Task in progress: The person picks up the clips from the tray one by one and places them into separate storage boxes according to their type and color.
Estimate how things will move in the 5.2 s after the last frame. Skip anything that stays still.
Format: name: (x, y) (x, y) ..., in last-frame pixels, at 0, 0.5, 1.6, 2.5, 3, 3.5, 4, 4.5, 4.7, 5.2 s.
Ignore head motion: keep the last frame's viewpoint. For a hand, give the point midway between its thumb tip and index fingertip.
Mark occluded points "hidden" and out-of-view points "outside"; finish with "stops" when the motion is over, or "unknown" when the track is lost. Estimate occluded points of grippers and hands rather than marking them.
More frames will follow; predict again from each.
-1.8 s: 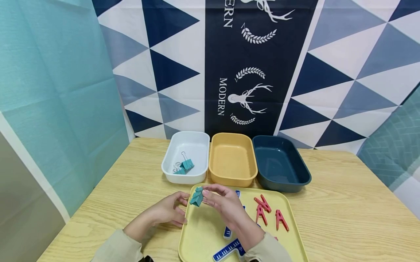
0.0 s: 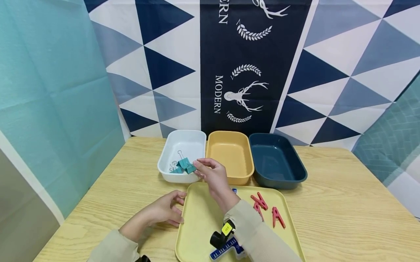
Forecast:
right hand: (202, 162) (199, 156) (199, 150) (207, 151) (206, 153) (208, 156) (211, 159) (219, 164) (222, 165) (230, 169)

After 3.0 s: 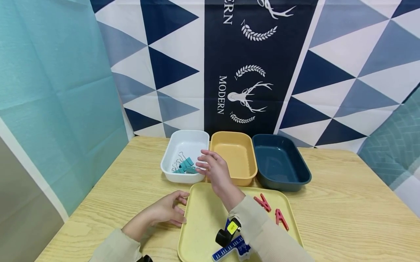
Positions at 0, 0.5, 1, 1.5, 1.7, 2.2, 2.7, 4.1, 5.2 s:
blue piano-pattern clip: (228, 222) (228, 222) (228, 222) (228, 222) (228, 222) (228, 222) (228, 222) (228, 222) (231, 208)
right hand: (209, 153) (211, 156) (215, 160) (222, 164) (225, 166) (233, 170) (237, 175) (253, 196) (242, 207)

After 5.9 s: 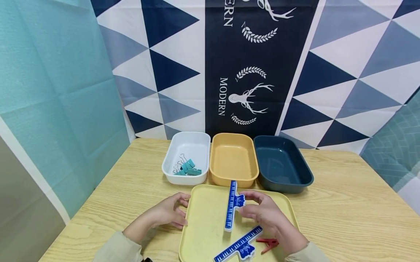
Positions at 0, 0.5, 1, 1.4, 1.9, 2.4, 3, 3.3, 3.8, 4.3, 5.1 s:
blue piano-pattern clip: (233, 205) (232, 200) (234, 190) (233, 182) (231, 175) (233, 170) (232, 166) (231, 163) (231, 159) (233, 157) (231, 152)
right hand: (246, 201) (245, 196) (247, 188) (246, 180) (244, 172) (246, 168) (244, 164) (243, 162) (243, 157) (245, 155) (242, 152)

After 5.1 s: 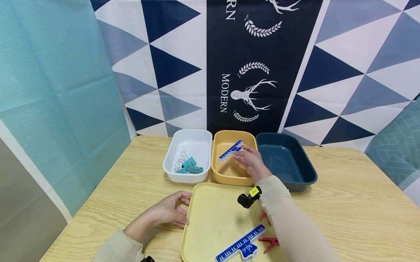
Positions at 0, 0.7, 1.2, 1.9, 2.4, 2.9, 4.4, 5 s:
blue piano-pattern clip: (233, 151) (228, 161) stops
right hand: (245, 150) (248, 150) (247, 151) (247, 156) (249, 160) (253, 165) (268, 195) (270, 213)

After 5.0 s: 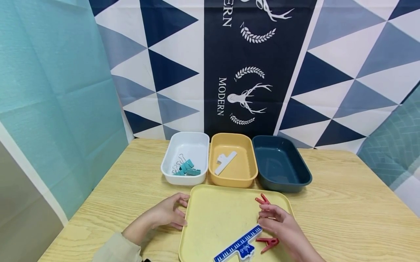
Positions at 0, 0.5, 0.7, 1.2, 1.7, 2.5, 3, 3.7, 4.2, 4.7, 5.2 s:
blue piano-pattern clip: (240, 246) (240, 246) (240, 246) (239, 247) (239, 244) (246, 217) (246, 206) (245, 193) (242, 181) (238, 172) (236, 165)
right hand: (266, 213) (256, 231) (252, 239) (246, 249) (249, 246) (255, 222) (255, 211) (254, 196) (250, 184) (247, 175) (245, 168)

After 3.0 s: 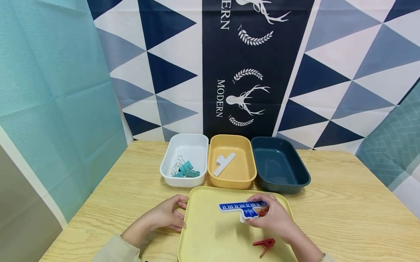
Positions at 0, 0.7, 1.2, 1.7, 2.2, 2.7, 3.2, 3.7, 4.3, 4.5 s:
blue piano-pattern clip: (245, 207) (244, 194) (240, 182) (237, 173) (235, 166) (232, 164) (232, 171) (240, 173) stops
right hand: (253, 212) (252, 197) (249, 185) (246, 176) (244, 169) (242, 167) (241, 166) (254, 153) (265, 157) (266, 159)

